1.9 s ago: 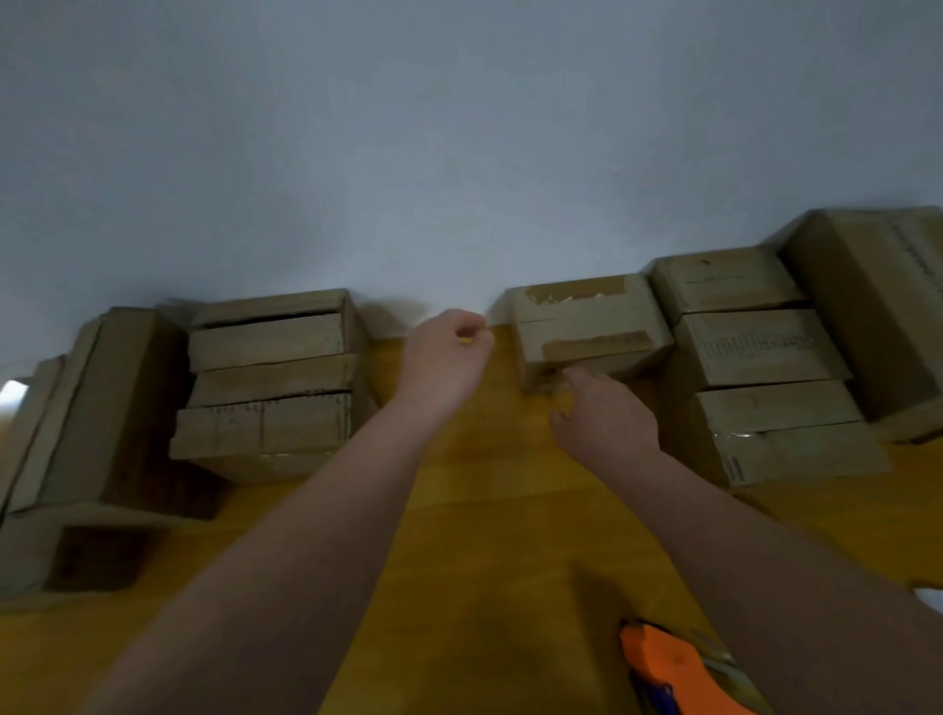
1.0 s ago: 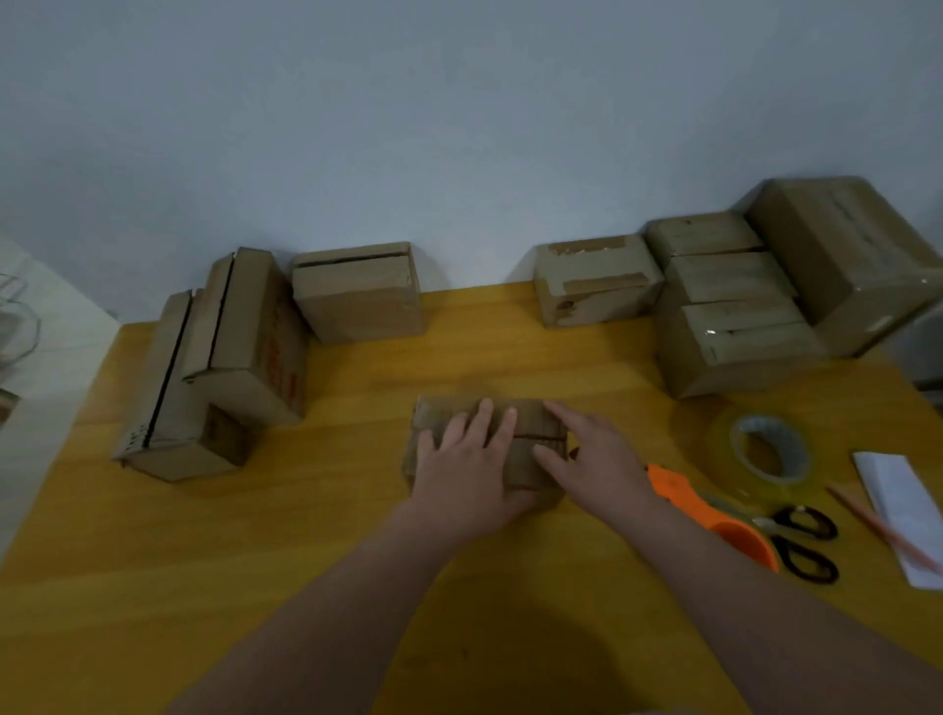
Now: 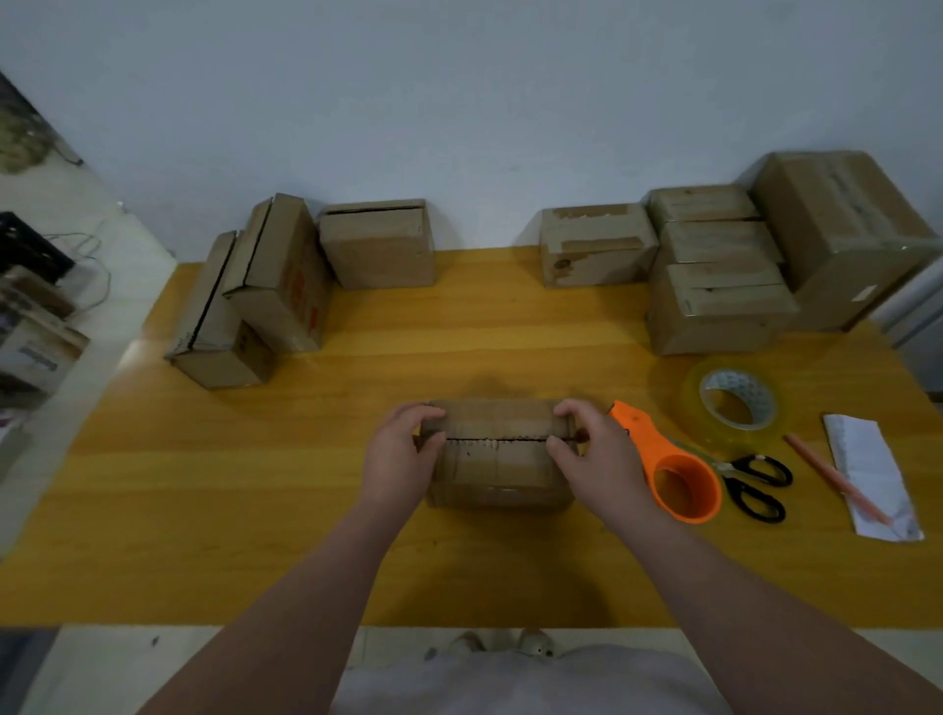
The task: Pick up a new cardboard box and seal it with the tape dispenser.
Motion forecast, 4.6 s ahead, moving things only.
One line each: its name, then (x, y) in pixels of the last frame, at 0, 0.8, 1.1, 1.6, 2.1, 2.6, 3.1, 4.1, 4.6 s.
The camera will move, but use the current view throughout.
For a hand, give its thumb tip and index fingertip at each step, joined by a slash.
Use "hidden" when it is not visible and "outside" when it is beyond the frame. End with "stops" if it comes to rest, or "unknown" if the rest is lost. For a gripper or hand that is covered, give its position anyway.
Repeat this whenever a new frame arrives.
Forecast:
small cardboard box with red and white label: (500, 453) (518, 454) (518, 456) (517, 471) (508, 472) (499, 479) stops
orange and blue tape dispenser: (667, 466) (653, 458) (639, 402) (536, 394) (538, 401) (543, 402) (537, 404) (483, 422) (482, 421)
left hand: (442, 429)/(443, 410) (543, 483)/(528, 408) (544, 482)/(526, 405) (542, 494)/(506, 412) (479, 492)/(465, 428) (427, 396)/(444, 411) (460, 418)/(457, 407) (404, 426)/(409, 432) (420, 442)/(414, 447)
right hand: (547, 434)/(547, 410) (638, 493)/(649, 460) (679, 399)/(678, 374) (552, 436)/(559, 367) (562, 442)/(554, 362) (567, 446)/(555, 363) (565, 447)/(553, 364) (496, 438)/(469, 376) (483, 432)/(463, 370)

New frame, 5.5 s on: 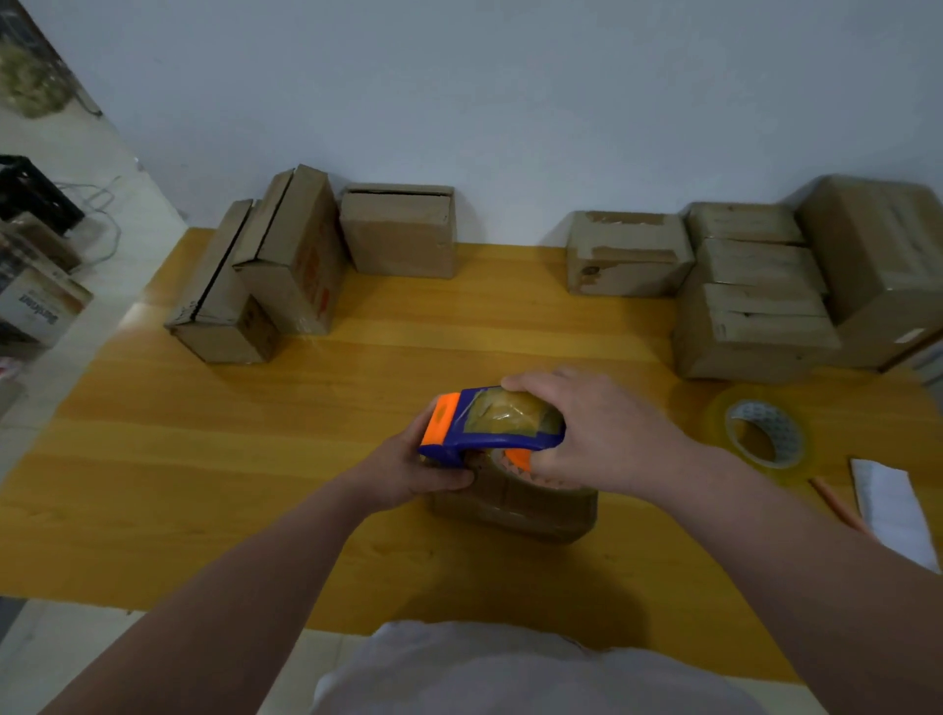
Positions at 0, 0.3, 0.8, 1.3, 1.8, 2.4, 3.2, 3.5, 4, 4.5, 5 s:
small cardboard box with red and white label: (513, 497) (523, 496) (530, 497) (484, 479) (487, 461) (492, 454) (459, 437) (467, 441) (456, 442) (449, 445) (452, 449)
orange and blue tape dispenser: (497, 429) (558, 445) (578, 451) (532, 429) (608, 454) (669, 479) (644, 484) (624, 488) (615, 480) (657, 448) (669, 476)
left hand: (469, 489)/(452, 401) (487, 483)/(469, 398) (495, 517)/(510, 400) (438, 486)/(463, 383) (483, 496)/(499, 379) (545, 517)/(541, 391) (569, 505)/(543, 393) (572, 503)/(544, 394) (566, 480)/(544, 397) (517, 419)/(526, 385) (429, 385)/(384, 377)
right hand: (502, 450)/(490, 369) (567, 487)/(546, 388) (596, 481)/(567, 389) (553, 462)/(523, 369) (621, 494)/(600, 400) (679, 522)/(658, 430) (653, 532)/(643, 434) (610, 509)/(600, 440) (602, 458)/(573, 420) (631, 467)/(640, 409) (585, 477)/(587, 443)

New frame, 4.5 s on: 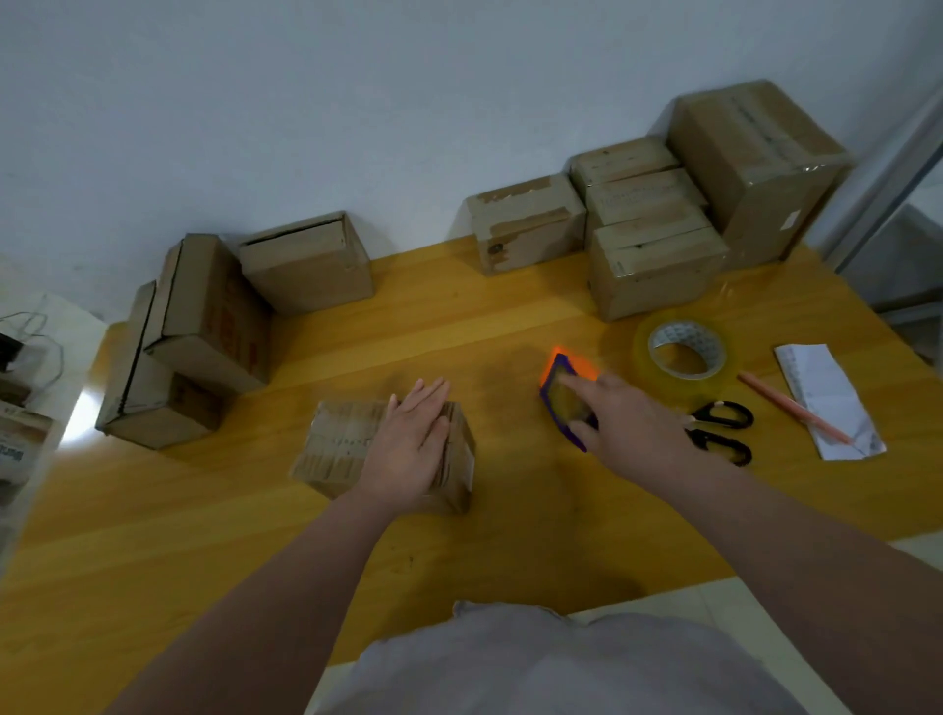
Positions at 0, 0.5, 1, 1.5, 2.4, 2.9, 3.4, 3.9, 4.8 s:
small cardboard box with red and white label: (383, 454) (396, 457) (395, 459) (431, 467) (414, 439) (437, 417) (427, 427) stops
orange and blue tape dispenser: (575, 395) (594, 417) (594, 417) (594, 417) (591, 408) (540, 356) (495, 380) (488, 431) (541, 451)
left hand: (444, 410)/(448, 375) (357, 404)/(317, 410) (334, 391)/(323, 436) (394, 398)/(392, 436) (458, 413)/(422, 368) (472, 392)/(445, 357) (423, 372)/(434, 372) (374, 430)/(373, 440) (383, 459)/(386, 489)
right hand: (562, 420)/(557, 364) (523, 443)/(521, 411) (433, 459)/(460, 400) (420, 404)/(432, 415) (569, 448)/(578, 406) (543, 346)/(563, 311) (523, 418)/(511, 334) (523, 468)/(487, 381) (566, 487)/(531, 409)

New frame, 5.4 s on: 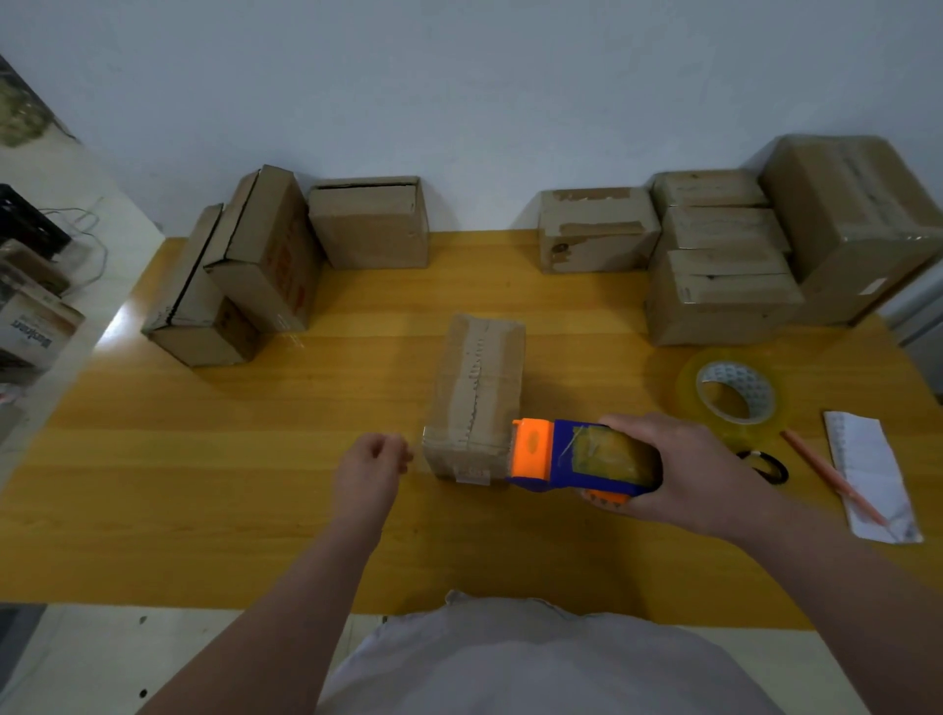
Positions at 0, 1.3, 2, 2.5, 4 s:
small cardboard box with red and white label: (474, 400) (450, 385) (456, 386) (453, 388) (448, 422)
orange and blue tape dispenser: (585, 458) (539, 457) (555, 459) (559, 465) (598, 503)
left hand: (398, 432)/(410, 445) (491, 492)/(474, 410) (492, 491)/(479, 413) (498, 494)/(483, 411) (447, 329)/(449, 339)
right hand: (589, 506)/(583, 430) (543, 501)/(547, 417) (558, 486)/(547, 405) (552, 462)/(553, 442) (490, 448)/(519, 355)

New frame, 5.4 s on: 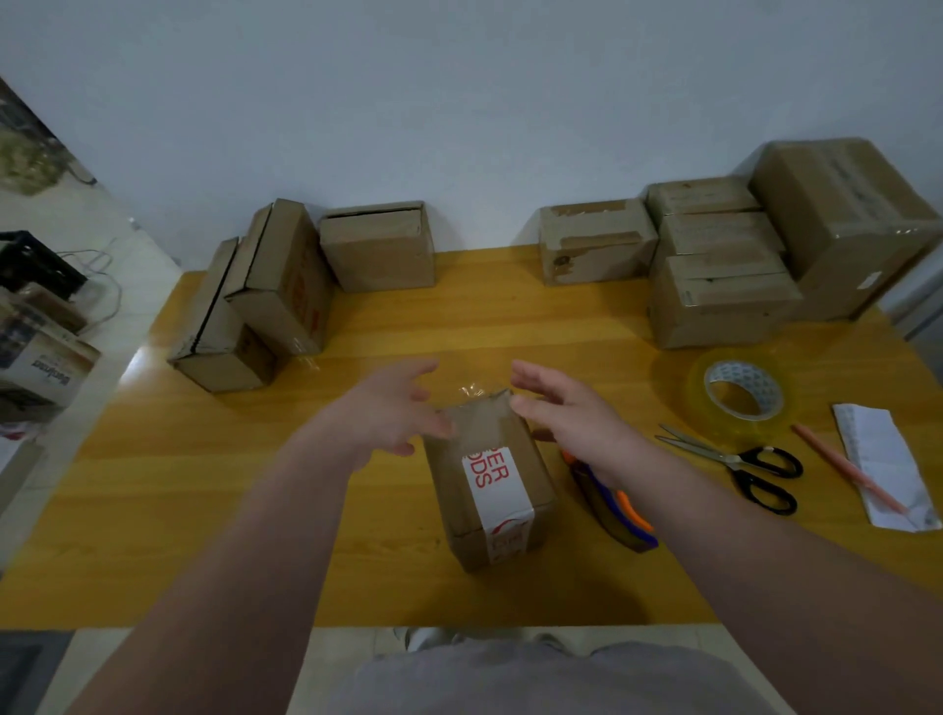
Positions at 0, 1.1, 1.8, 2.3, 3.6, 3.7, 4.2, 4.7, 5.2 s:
small cardboard box with red and white label: (491, 481) (488, 454) (494, 454) (500, 461) (496, 459) (491, 461) (490, 448) (486, 432) (478, 403)
left hand: (465, 430)/(441, 364) (466, 402)/(468, 361) (495, 417)/(494, 358) (498, 420)/(519, 372) (498, 509)/(486, 450) (497, 508)/(487, 454) (499, 498)/(473, 404) (435, 464)/(446, 341) (465, 395)/(433, 347)
right hand: (508, 396)/(507, 362) (487, 353)/(484, 365) (501, 372)/(507, 381) (528, 361)/(522, 364) (518, 521)/(506, 358) (512, 529)/(504, 369) (518, 510)/(526, 352) (543, 490)/(530, 358) (486, 461)/(521, 362)

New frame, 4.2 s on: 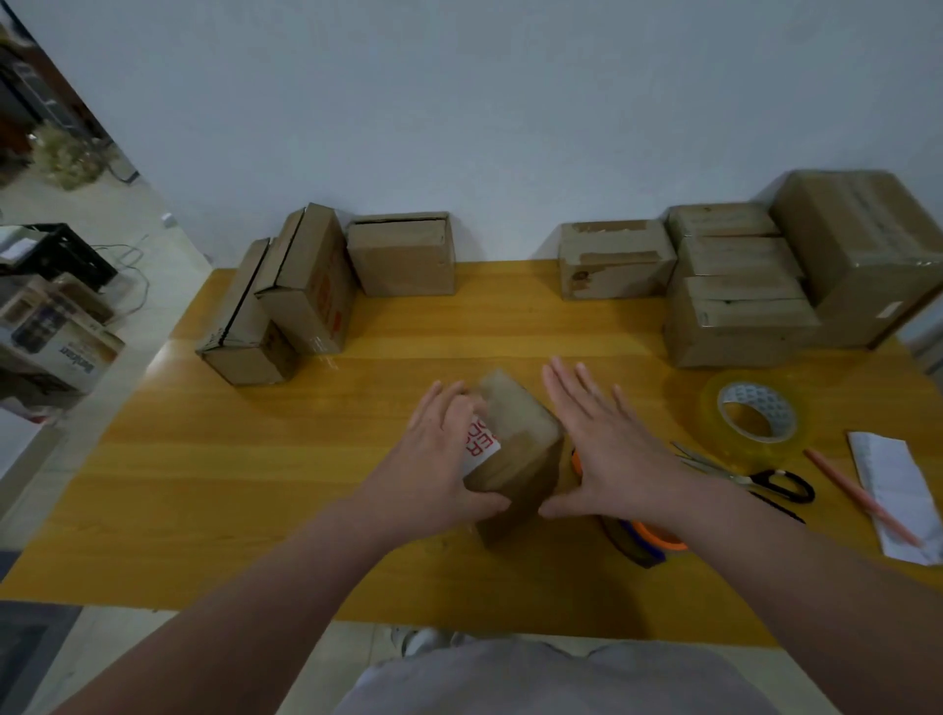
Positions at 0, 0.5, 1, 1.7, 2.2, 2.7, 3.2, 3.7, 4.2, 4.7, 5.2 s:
small cardboard box with red and white label: (505, 450) (502, 432) (495, 405) (499, 404) (504, 412) stops
orange and blue tape dispenser: (642, 540) (642, 540) (642, 540) (619, 468) (612, 407) (583, 404) (565, 415) (556, 418) (556, 422) (607, 446) (590, 459)
left hand: (511, 499)/(490, 407) (451, 462)/(467, 345) (481, 399)/(452, 351) (495, 452)/(497, 393) (468, 444)/(498, 397) (464, 356)/(486, 396) (482, 386)/(490, 390) (482, 407)/(490, 406) (454, 407)/(458, 404) (429, 406)/(428, 419) (424, 415)/(422, 431)
right hand: (529, 513)/(544, 359) (554, 495)/(546, 366) (500, 463)/(538, 370) (630, 498)/(618, 454) (587, 398)/(624, 363) (603, 445)/(587, 360) (596, 466)/(568, 374) (590, 471)/(563, 372) (580, 480)/(561, 370) (615, 501)/(604, 398) (605, 519)/(585, 417)

